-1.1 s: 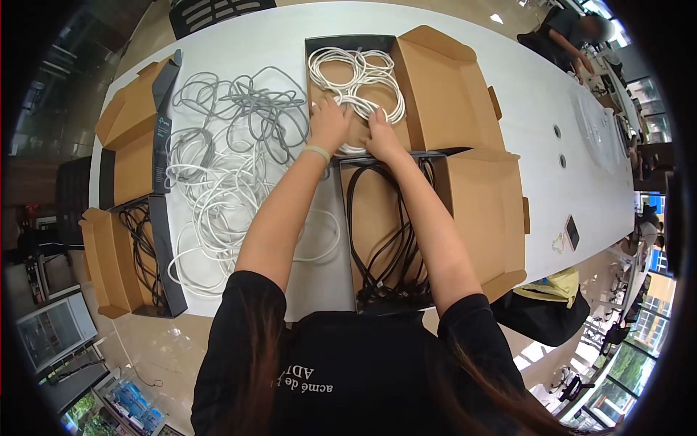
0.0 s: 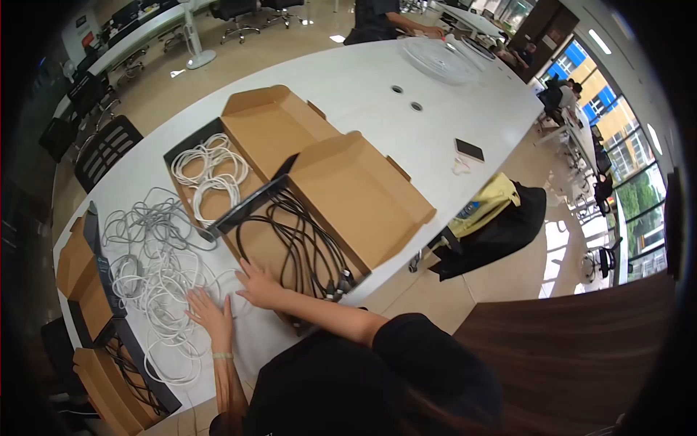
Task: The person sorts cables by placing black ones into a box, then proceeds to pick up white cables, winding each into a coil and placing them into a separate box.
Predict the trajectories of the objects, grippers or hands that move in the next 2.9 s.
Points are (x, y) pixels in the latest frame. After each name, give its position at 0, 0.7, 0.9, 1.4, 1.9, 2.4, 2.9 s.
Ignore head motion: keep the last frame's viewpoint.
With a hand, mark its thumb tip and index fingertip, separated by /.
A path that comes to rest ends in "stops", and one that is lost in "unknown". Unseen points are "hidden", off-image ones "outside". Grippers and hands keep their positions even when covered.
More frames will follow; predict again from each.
loose white cable: (223, 286) (232, 318) (228, 316) (213, 347) (179, 356) (252, 301) (150, 331)
left hand: (225, 298)/(198, 289) (229, 330)/(223, 328) (222, 338)/(217, 338) (209, 382)/(208, 375) (189, 384)/(172, 365) (187, 336)/(177, 331) (71, 319)/(89, 327)
right hand: (241, 293)/(239, 273) (236, 306)/(234, 288) (228, 309)/(235, 294) (200, 319)/(192, 316) (150, 332)/(142, 315) (234, 323)/(235, 318) (196, 331)/(194, 312)

